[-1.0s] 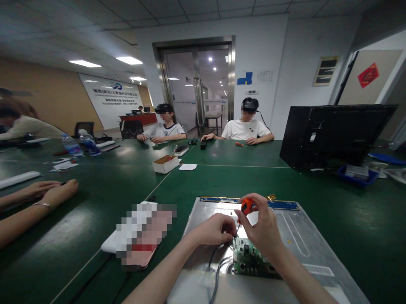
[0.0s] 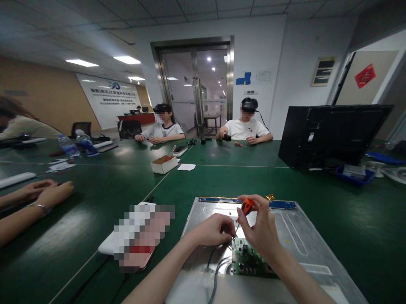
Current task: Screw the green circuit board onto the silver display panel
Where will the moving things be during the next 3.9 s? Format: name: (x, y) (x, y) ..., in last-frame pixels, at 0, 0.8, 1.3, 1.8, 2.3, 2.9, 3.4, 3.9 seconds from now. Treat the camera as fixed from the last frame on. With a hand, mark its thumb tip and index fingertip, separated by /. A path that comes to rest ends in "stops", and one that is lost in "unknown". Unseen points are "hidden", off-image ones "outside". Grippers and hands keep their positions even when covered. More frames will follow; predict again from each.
right hand: (240, 209)/(245, 199) (238, 208)/(242, 196) (240, 208)/(240, 193) (243, 208)/(238, 193) (240, 209)/(243, 196) (240, 208)/(241, 196) (239, 209)/(243, 196) (238, 209)/(245, 196)

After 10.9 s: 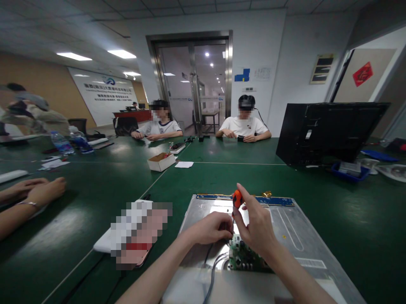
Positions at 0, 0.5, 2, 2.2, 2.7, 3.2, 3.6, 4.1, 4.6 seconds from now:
orange-handled screwdriver: (237, 203) (236, 203) (240, 203) (239, 203) (243, 200) (250, 200) (251, 209) (246, 213) (243, 215)
left hand: (231, 238)/(233, 236) (230, 238)/(233, 235) (228, 237)/(230, 235) (228, 236)/(229, 234) (223, 219)/(231, 217) (217, 224)/(223, 228) (224, 265)/(229, 269) (224, 264)/(234, 271) (223, 263)/(231, 270)
right hand: (237, 208)/(237, 185) (236, 208)/(236, 185) (237, 205)/(240, 186) (237, 206)/(239, 187) (240, 202)/(244, 184) (246, 201)/(252, 182) (247, 211)/(252, 190) (243, 215)/(246, 197) (242, 218)/(243, 200)

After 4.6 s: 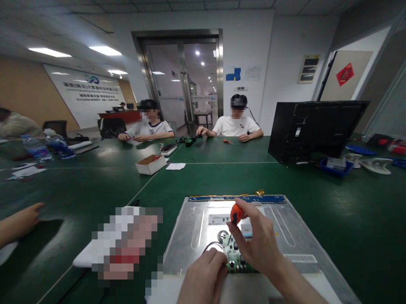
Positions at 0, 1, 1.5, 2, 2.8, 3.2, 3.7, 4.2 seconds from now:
orange-handled screwdriver: (235, 218) (235, 220) (236, 222) (237, 224) (232, 233) (232, 237) stops
left hand: (217, 267)/(225, 273) (218, 270)/(227, 275) (219, 267)/(227, 275) (219, 270)/(227, 277) (219, 270)/(227, 274) (220, 271)/(230, 265) (220, 271)/(231, 262) (221, 271)/(230, 268)
right hand: (234, 221)/(235, 202) (234, 224)/(235, 205) (235, 226)/(236, 205) (237, 228)/(238, 206) (233, 239)/(230, 217) (235, 245)/(230, 224) (234, 247)/(227, 228) (231, 247)/(231, 223)

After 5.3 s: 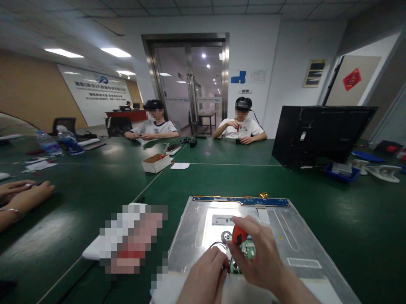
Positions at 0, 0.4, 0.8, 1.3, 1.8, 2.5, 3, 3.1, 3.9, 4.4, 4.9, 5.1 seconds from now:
left hand: (229, 271)/(236, 255) (224, 270)/(233, 272) stops

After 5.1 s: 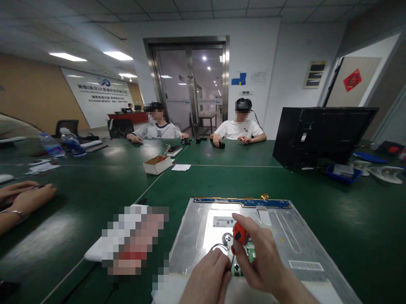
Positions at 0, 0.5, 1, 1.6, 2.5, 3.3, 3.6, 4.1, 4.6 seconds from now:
right hand: (240, 244)/(232, 218) (236, 241)/(232, 224) (238, 242)/(234, 224) (240, 242)/(233, 219) (239, 240)/(233, 222) (235, 239)/(233, 220) (237, 244)/(233, 220) (235, 237)/(234, 222) (240, 243)/(234, 220)

